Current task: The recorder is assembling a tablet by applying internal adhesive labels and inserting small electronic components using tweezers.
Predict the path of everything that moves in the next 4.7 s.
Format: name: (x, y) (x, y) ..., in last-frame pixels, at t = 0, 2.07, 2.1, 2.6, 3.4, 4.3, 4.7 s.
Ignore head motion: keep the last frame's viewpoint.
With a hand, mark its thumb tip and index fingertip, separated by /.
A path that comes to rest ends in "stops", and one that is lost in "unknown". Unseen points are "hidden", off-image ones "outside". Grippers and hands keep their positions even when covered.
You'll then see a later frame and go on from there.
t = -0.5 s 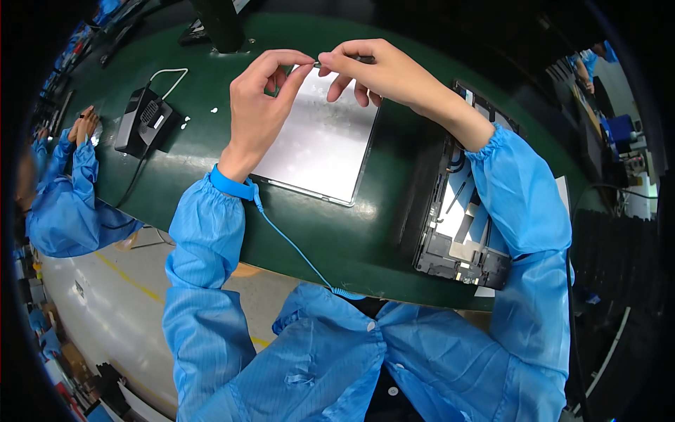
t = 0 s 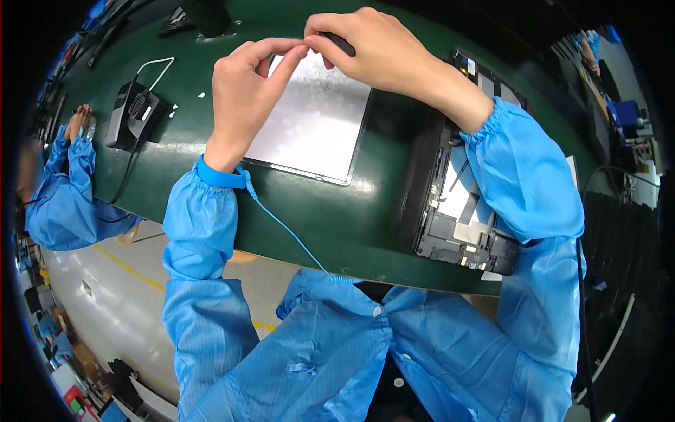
black tweezers: (339, 43) (604, 125) (603, 124) (591, 113) (528, 97) (521, 100) (521, 103)
small black electronic component: hidden (598, 99) (598, 101) (586, 93) (531, 116) (514, 125) (508, 124)
left hand: (298, 50)/(298, 44) (581, 99)/(597, 88) (582, 102)/(599, 92) (582, 101)/(594, 98) (529, 113)/(531, 107) (513, 128)/(509, 116) (505, 124)/(500, 113)
right hand: (311, 43)/(315, 46) (603, 120)/(582, 91) (600, 120)/(581, 91) (586, 107)/(575, 85) (511, 105)/(520, 94) (507, 115)/(510, 88) (507, 118)/(509, 90)

